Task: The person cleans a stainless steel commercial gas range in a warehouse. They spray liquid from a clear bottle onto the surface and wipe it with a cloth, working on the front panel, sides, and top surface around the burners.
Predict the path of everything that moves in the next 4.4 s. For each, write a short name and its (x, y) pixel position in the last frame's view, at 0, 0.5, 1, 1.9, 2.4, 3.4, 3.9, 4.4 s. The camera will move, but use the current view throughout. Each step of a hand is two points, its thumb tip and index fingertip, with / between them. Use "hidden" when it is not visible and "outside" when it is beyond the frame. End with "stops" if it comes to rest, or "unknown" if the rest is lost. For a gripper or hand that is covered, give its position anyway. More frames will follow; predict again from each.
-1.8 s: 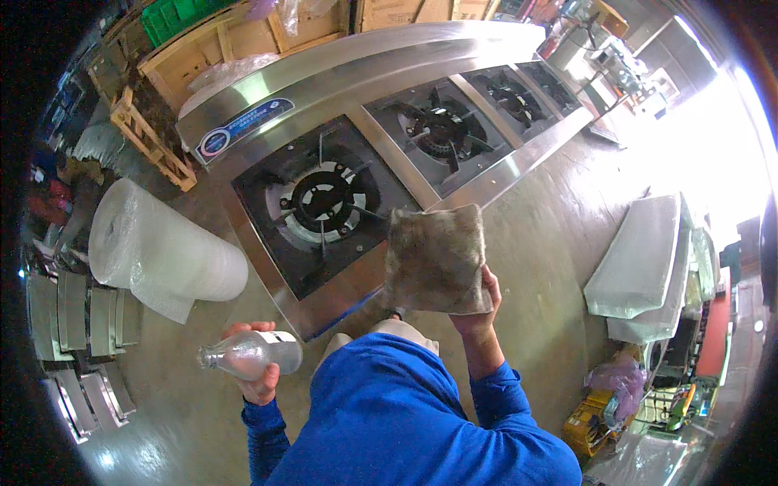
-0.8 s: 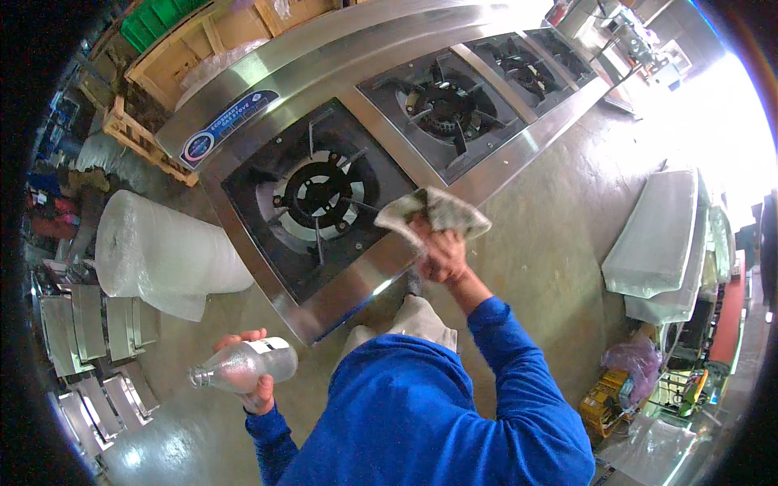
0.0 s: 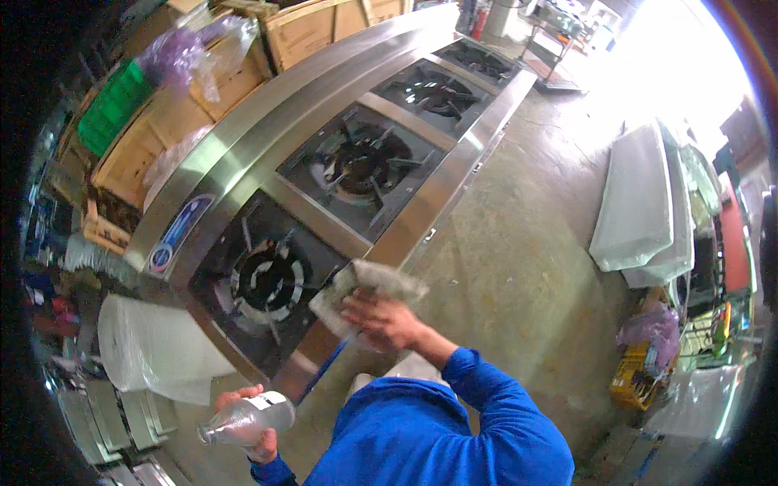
clear plastic bottle with white label: (250, 420) (366, 274) (451, 152) (533, 99) (544, 104) (526, 96) (547, 103) (551, 111)
gray cleaning cloth: (365, 295) (443, 176) (490, 119) (519, 95) (542, 88) (435, 50) (505, 68) (454, 52)
left hand: (273, 433)/(226, 395) (391, 284)/(342, 250) (473, 163)/(433, 142) (548, 104)/(513, 93) (556, 109)/(526, 97) (537, 94)/(508, 97) (556, 98)/(533, 106) (557, 106)/(539, 115)
right hand: (377, 321)/(362, 300) (449, 195)/(437, 178) (494, 131)/(485, 120) (518, 85)/(513, 88) (547, 87)/(540, 86) (440, 47)/(442, 52) (505, 62)/(493, 65) (463, 56)/(454, 49)

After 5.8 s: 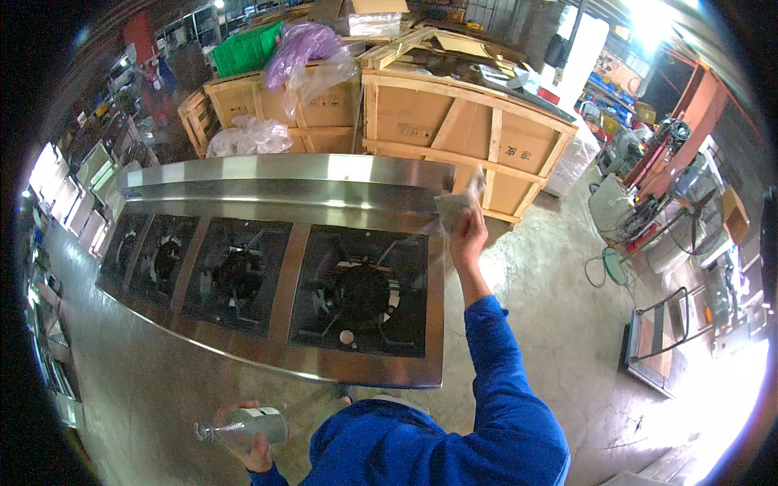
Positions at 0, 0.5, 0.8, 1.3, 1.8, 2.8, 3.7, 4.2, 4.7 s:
clear plastic bottle with white label: (247, 429) (248, 435) (240, 437) (173, 449) (142, 438) (99, 337) (85, 347) (86, 340) (81, 302)
gray cleaning cloth: (459, 204) (431, 200) (313, 212) (313, 288) (249, 361) (230, 209) (141, 288) (173, 245) (169, 247)
left hand: (261, 436)/(224, 407) (266, 439)/(229, 418) (262, 451)/(224, 414) (180, 459)/(165, 432) (146, 445)/(136, 423) (96, 342)/(97, 326) (84, 351)/(86, 336) (85, 341)/(86, 331) (79, 306)/(84, 294)
right hand: (462, 216)/(464, 204) (441, 202)/(426, 202) (306, 217)/(310, 210) (303, 312)/(302, 304) (245, 336)/(254, 327) (224, 230)/(230, 213) (145, 296)/(140, 280) (167, 240)/(172, 224) (165, 249)/(168, 231)

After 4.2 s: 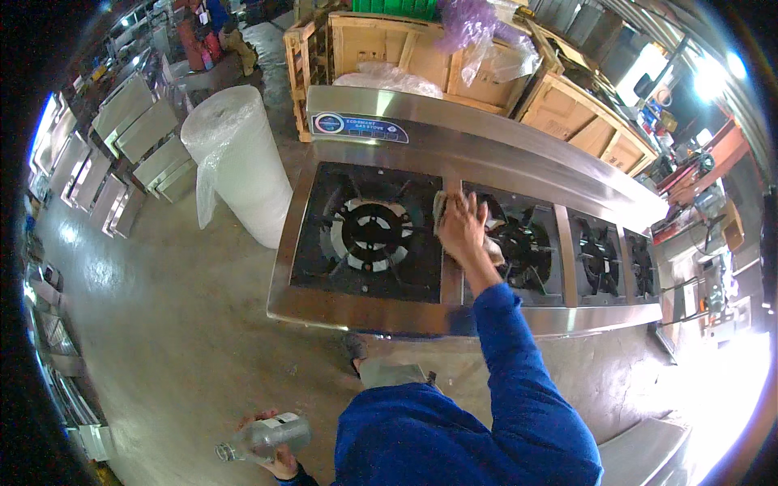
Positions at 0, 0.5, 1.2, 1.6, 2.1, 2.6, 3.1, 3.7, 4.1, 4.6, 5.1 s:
clear plastic bottle with white label: (267, 439) (221, 367) (238, 406) (285, 428) (243, 412) (185, 278) (186, 262) (190, 245) (221, 259) (263, 283) (296, 288)
gray cleaning cloth: (466, 227) (467, 230) (390, 402) (313, 417) (355, 383) (314, 316) (328, 314) (360, 327) (419, 326) (412, 321) (418, 314)
left hand: (280, 447)/(240, 417) (227, 382)/(209, 343) (255, 425)/(238, 380) (301, 450)/(300, 415) (258, 429)/(247, 391) (183, 296)/(192, 246) (184, 275)/(198, 230) (190, 259)/(205, 207) (204, 271)/(236, 212) (243, 302)/(281, 239) (290, 295)/(328, 267)
right hand: (446, 218)/(453, 195) (445, 231)/(451, 205) (396, 396)/(395, 393) (321, 416)/(310, 400) (369, 385)/(365, 371) (301, 305)/(328, 301) (312, 305)/(343, 306) (352, 305)/(375, 311) (439, 304)/(462, 317) (417, 301)/(438, 302) (417, 300)/(435, 303)

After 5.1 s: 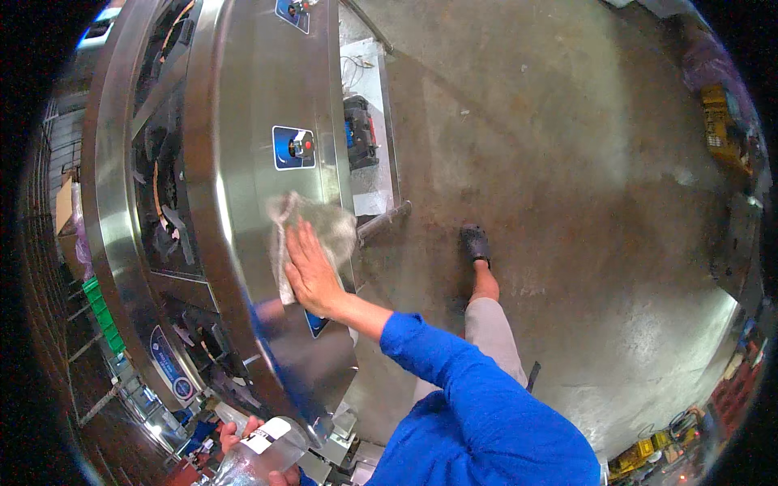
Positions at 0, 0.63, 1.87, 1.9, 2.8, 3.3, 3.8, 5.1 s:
clear plastic bottle with white label: (261, 454) (244, 419) (213, 164) (213, 158) (202, 92) (201, 68) (200, 58) (203, 24)
gray cleaning cloth: (312, 237) (290, 123) (316, 101) (312, 105) outside (305, 7) outside outside
left hand: (275, 451)/(235, 430) (255, 441)/(207, 388) (226, 190)/(222, 147) (224, 179)/(222, 142) (208, 105)/(206, 82) (216, 77)/(198, 61) (216, 57)/(197, 51) (231, 5)/(192, 33)
right hand: (290, 249)/(295, 214) (260, 153)/(253, 118) (269, 128)/(282, 96) (272, 126)/(286, 95) outside outside outside unknown

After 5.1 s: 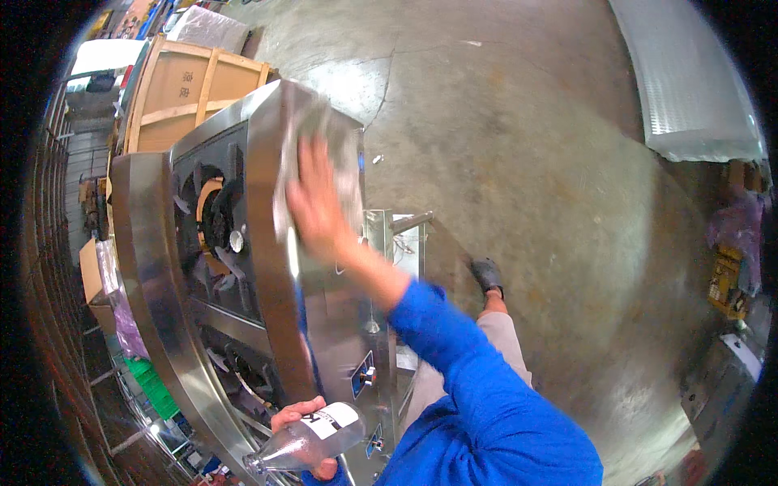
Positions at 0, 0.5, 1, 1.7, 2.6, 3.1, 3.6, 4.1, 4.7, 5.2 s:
clear plastic bottle with white label: (310, 439) (308, 433) (315, 453) (333, 466) (340, 471) (339, 475) (340, 482) (338, 481) (338, 476) (349, 459)
gray cleaning cloth: (319, 164) (341, 306) (335, 144) (331, 323) (356, 376) (372, 385) (332, 379) (323, 345) (388, 373) (313, 287)
left hand: (334, 460)/(290, 411) (330, 455)/(285, 407) (330, 468)/(292, 430) (349, 479)/(319, 447) (353, 477)/(329, 456) (356, 485)/(331, 461) outside/(329, 470) outside/(327, 466) outside/(331, 457) (372, 474)/(340, 439)
right hand: (287, 196)/(302, 144) (312, 334)/(324, 274) (305, 147)/(346, 110) (317, 338)/(341, 308) (344, 388)/(359, 367) (383, 393)/(376, 380) (322, 399)/(315, 378) (322, 374)/(312, 352) (385, 356)/(377, 339) (315, 318)/(304, 284)

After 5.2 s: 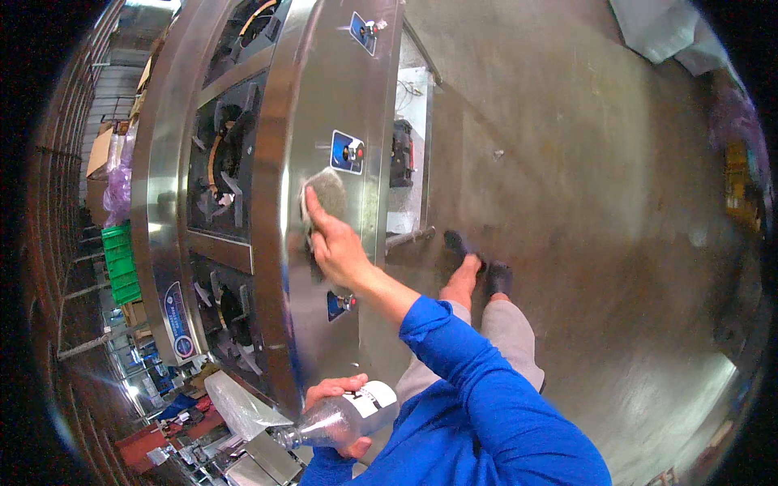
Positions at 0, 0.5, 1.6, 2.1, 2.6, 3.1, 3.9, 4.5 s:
clear plastic bottle with white label: (343, 417) (318, 326) (297, 215) (291, 184) (292, 175) (296, 155) (279, 146) (289, 189)
gray cleaning cloth: (323, 198) (329, 81) (320, 91) (342, 58) (347, 15) (343, 24) (351, 70) (329, 70)
left hand: (371, 441)/(334, 389) (350, 357)/(317, 293) (331, 251)/(308, 187) (316, 208)/(302, 168) (312, 208)/(304, 152) (315, 188)/(309, 136) (303, 174)/(292, 129) (311, 218)/(302, 169)
right hand: (321, 238)/(313, 193) (321, 124)/(315, 79) (315, 104)/(293, 71) (348, 65)/(342, 37) (344, 42)/(339, 18) (342, 33)/(336, 8) (350, 78)/(343, 51) (329, 101)/(319, 68)

